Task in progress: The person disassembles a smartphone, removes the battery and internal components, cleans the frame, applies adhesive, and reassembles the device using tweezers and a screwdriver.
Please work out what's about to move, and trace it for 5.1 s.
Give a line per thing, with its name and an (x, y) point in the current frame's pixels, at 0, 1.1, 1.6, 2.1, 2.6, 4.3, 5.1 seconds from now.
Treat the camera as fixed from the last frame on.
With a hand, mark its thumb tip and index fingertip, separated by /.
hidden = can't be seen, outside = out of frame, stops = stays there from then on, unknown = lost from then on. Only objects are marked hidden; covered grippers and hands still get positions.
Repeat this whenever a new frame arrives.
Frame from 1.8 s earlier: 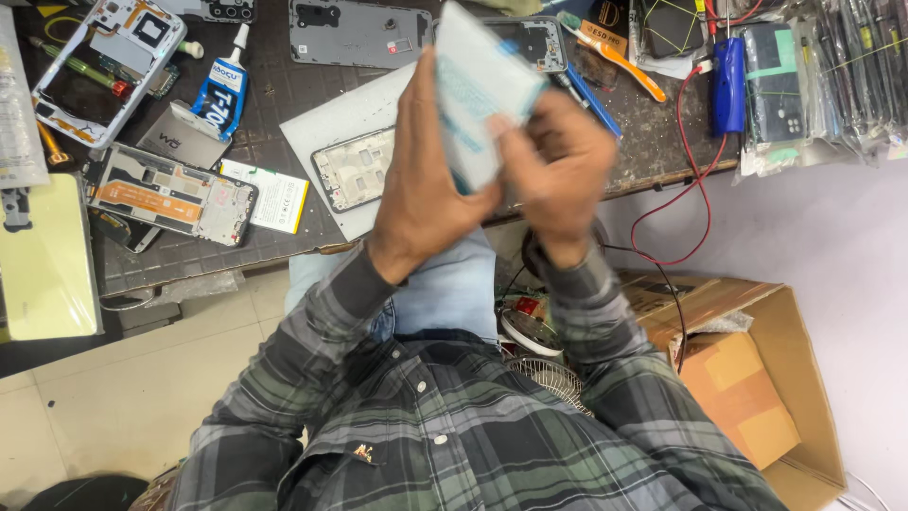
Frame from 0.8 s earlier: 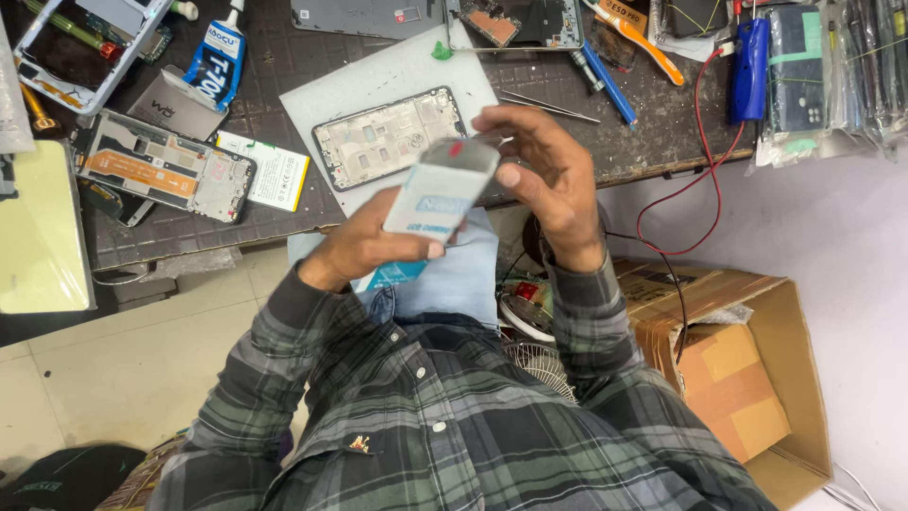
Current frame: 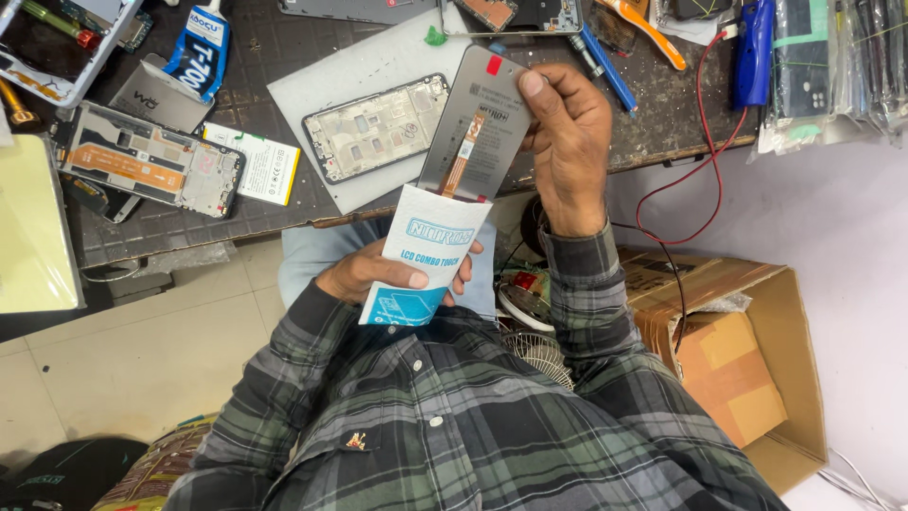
white and blue LCD sleeve: (423, 257) (397, 204) (391, 209) (398, 205) (403, 205) outside outside
black replacement LCD screen: (472, 135) (483, 143) (488, 132) (476, 141) (456, 155) hidden hidden
left hand: (417, 286)/(474, 245) (435, 230)/(360, 156) (428, 235)/(351, 160) (431, 237)/(361, 161) (432, 239)/(371, 159) (369, 255)/(364, 225) (289, 233)/(280, 212)
right hand: (537, 82)/(521, 86) (527, 151)/(543, 118) (527, 139)/(557, 92) (506, 150)/(543, 93) (475, 177)/(490, 136) outside (491, 164)/(504, 135)

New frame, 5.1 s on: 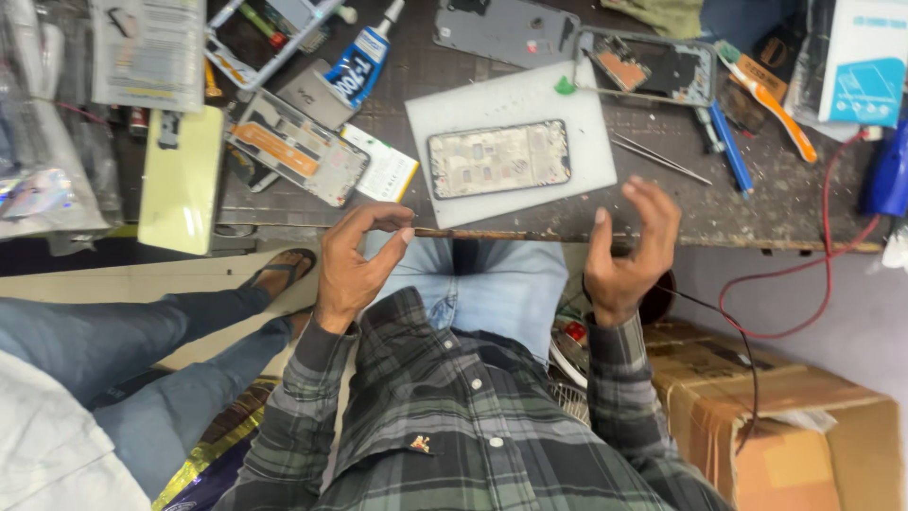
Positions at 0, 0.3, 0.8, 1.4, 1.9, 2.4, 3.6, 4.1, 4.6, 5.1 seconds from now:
light blue phone housing: (270, 28) (270, 28) (270, 28) (270, 28) (270, 28) (270, 28) (270, 28) (283, 19) (285, 21) (262, 48)
left hand: (407, 232)/(405, 211) (393, 227)/(391, 209) (378, 223)/(376, 210) (307, 206)/(296, 133) (313, 216)/(304, 168) (248, 205)/(220, 186) (254, 120)/(189, 84) (291, 58)/outside (295, 62)/outside (278, 128)/(242, 91)
right hand: (606, 209)/(631, 185) (590, 220)/(611, 198) (581, 224)/(597, 206) (578, 220)/(590, 200) (577, 215)/(586, 195) (594, 215)/(606, 197) (599, 218)/(604, 200) stops

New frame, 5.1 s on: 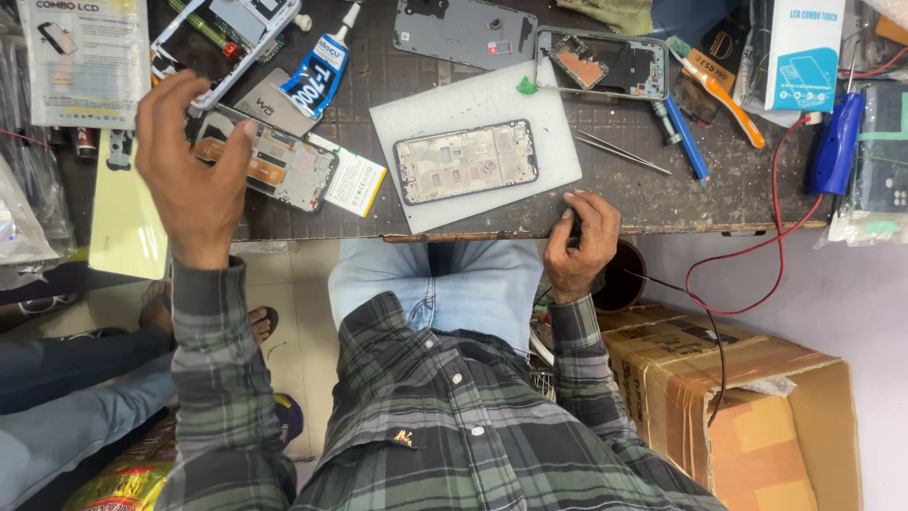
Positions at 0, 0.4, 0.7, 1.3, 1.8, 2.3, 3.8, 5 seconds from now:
phone midframe with orange flex cable: (270, 158) (270, 158) (270, 158) (270, 158) (266, 164) (258, 143) (452, 176) (449, 185)
bare silver phone midframe: (465, 162) (465, 162) (465, 162) (465, 162) (465, 162) (459, 165) (424, 103) (424, 103)
metal tweezers: (623, 153) (623, 153) (623, 153) (623, 153) (623, 153) (623, 153) (616, 145) (532, 263)
left hand: (246, 133)/(206, 96) (207, 190)/(170, 167) (202, 212)/(140, 190) (207, 213)/(129, 177) (260, 196)/(282, 129) (283, 185)/(274, 91) (468, 216)/(467, 141) (482, 248)/(487, 240)
right hand: (570, 214)/(570, 197) (569, 212)/(570, 194) (568, 213)/(570, 196) (568, 212)/(567, 196) (547, 212)/(556, 187) (493, 196)/(479, 109) (620, 148)/(628, 145) (519, 264)/(520, 247)

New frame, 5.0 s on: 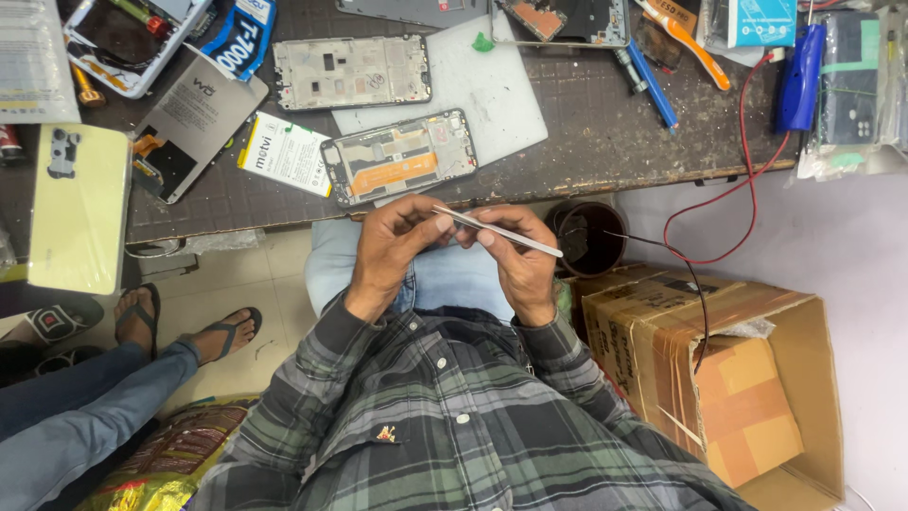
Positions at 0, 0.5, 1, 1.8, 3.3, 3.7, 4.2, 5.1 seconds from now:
phone midframe with orange flex cable: (399, 158) (399, 158) (399, 158) (410, 142) (412, 148) stops
metal tweezers: (498, 231) (510, 241) (519, 237) (519, 201) (505, 210) (524, 201) (522, 205) (506, 214)
left hand: (444, 221)/(450, 212) (453, 221)/(460, 222) (461, 204)/(464, 206) (444, 186)/(440, 128) (440, 190)/(438, 141) stops
right hand: (484, 234)/(484, 216) (486, 236)/(492, 220) (487, 224)/(493, 211) (491, 176)/(498, 161) (486, 184)/(492, 170) (498, 182)/(506, 172) (498, 184)/(505, 176) (488, 189)/(496, 185)

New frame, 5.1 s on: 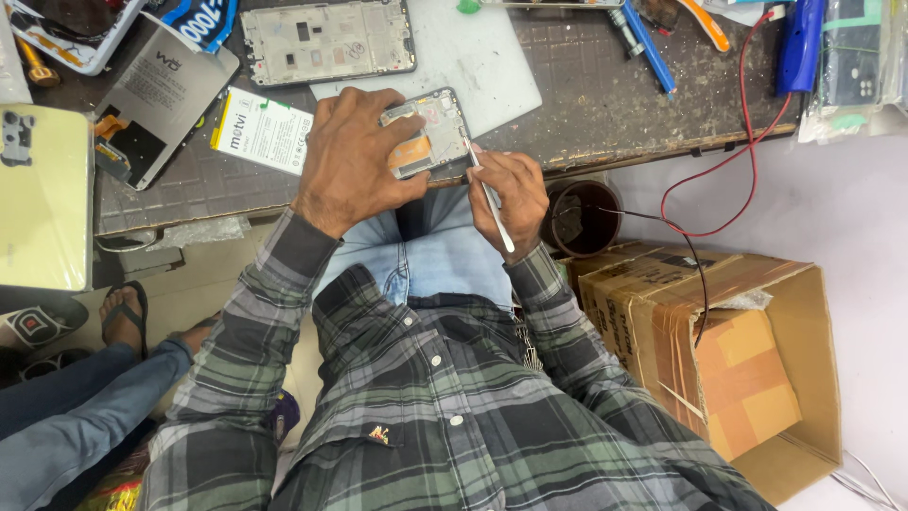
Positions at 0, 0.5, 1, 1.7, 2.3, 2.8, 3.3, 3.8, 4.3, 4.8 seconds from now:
metal tweezers: (491, 199) (504, 185) (518, 178) (533, 144) (535, 149) (536, 165) (526, 170) (543, 181) (539, 166) (508, 156)
left hand: (419, 178)/(418, 124) (417, 176)/(416, 122) (417, 176)/(416, 123) (423, 157)/(415, 117) (425, 159)/(415, 116) (423, 163)/(415, 115) (422, 172)/(418, 116) (427, 173)/(405, 78) (444, 165)/(397, 83) (457, 166)/(398, 94)
right hand: (472, 172)/(479, 168) (479, 164)/(487, 158) (486, 157)/(492, 147) (490, 133)/(498, 125) (493, 134)/(499, 123) (499, 146)/(504, 132) (490, 150)/(498, 134) (508, 161)/(521, 146) (503, 144)/(512, 129) (473, 135)/(480, 119)

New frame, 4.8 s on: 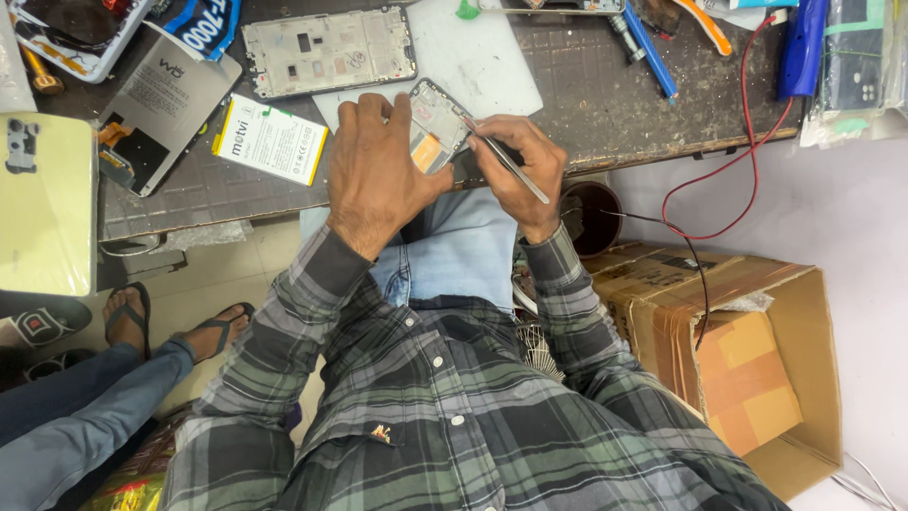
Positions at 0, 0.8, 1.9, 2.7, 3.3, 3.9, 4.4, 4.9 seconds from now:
metal tweezers: (508, 162) (495, 176) (494, 172) (542, 136) (508, 229) (511, 166) stops
left hand: (457, 172)/(399, 101) (446, 173)/(399, 98) (465, 171)/(397, 99) (452, 177)/(417, 100) (448, 219)/(446, 211) (438, 177)/(410, 103) (435, 168)/(412, 112) (434, 171)/(412, 111)
right hand: (473, 141)/(480, 126) (472, 149)/(471, 139) (493, 132)/(493, 112) (516, 151)/(517, 132) (468, 239)/(467, 223) (476, 145)/(482, 133) stops

